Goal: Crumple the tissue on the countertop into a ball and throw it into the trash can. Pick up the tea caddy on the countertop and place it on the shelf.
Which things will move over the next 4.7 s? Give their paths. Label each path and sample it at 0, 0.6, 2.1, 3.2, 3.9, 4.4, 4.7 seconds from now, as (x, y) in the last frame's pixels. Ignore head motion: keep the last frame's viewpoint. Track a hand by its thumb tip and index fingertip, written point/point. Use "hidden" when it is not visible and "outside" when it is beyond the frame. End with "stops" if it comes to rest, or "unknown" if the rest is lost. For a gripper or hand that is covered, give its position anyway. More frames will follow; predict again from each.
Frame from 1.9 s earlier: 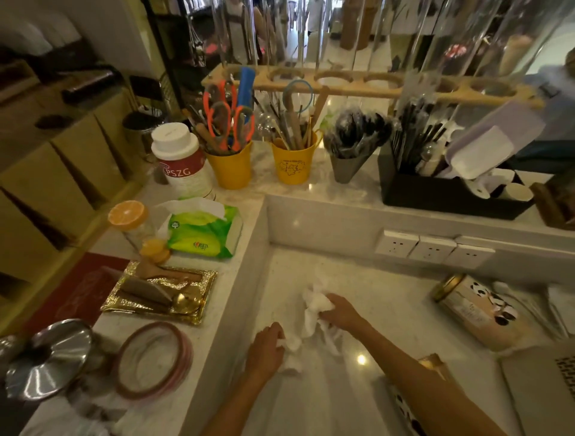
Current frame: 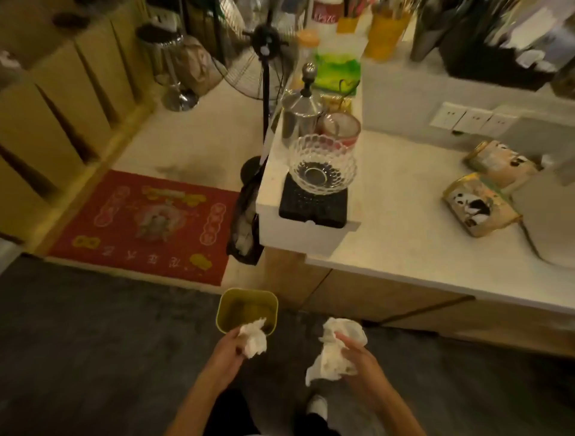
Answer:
small white tissue: hidden (228, 325) (247, 320) (247, 320) (247, 320) hidden hidden
large white tissue: hidden (250, 333) (255, 316) (255, 316) (255, 316) hidden hidden
gold panda tea caddy with wide lid: (481, 206) (481, 206) (481, 206) (477, 207) (435, 254) outside outside

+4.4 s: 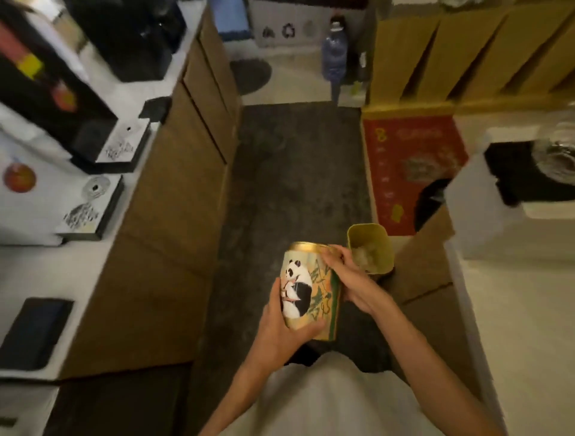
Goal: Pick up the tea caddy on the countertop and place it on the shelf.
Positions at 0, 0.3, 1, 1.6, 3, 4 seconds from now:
gold panda tea caddy with wide lid: (310, 291) (164, 218) hidden outside outside outside
left hand: (329, 327)/(292, 273) (187, 243)/(160, 219) unknown
right hand: (323, 248)/(325, 244) (187, 179)/(193, 185) unknown

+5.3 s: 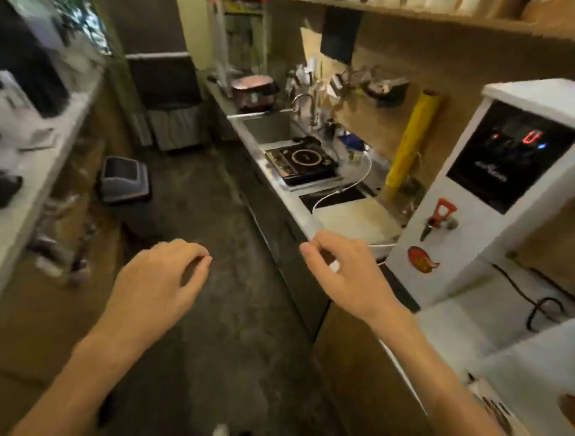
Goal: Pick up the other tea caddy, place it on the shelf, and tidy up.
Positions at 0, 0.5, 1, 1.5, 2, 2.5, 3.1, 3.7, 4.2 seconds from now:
left hand: (206, 265)/(207, 263) outside outside outside outside outside outside unknown
right hand: (303, 243)/(311, 266) outside/(2, 418) outside outside outside outside outside unknown

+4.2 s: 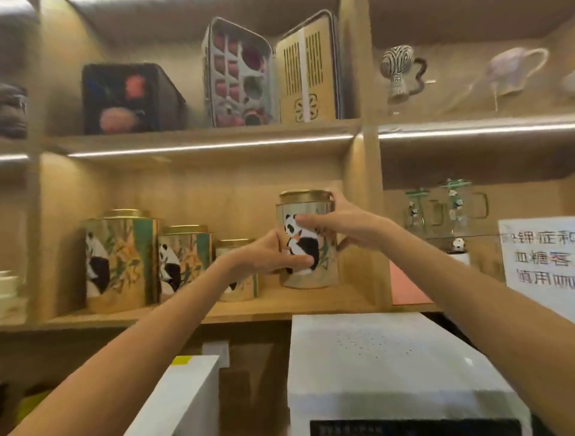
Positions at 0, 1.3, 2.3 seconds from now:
gold panda tea caddy with narrow lid: (307, 238) (278, 266) (279, 266)
left hand: (315, 263)/(313, 246) (280, 280)/(266, 279) (278, 287)/(267, 280)
right hand: (295, 221)/(310, 197) (285, 276)/(295, 268) (284, 287)/(296, 265)

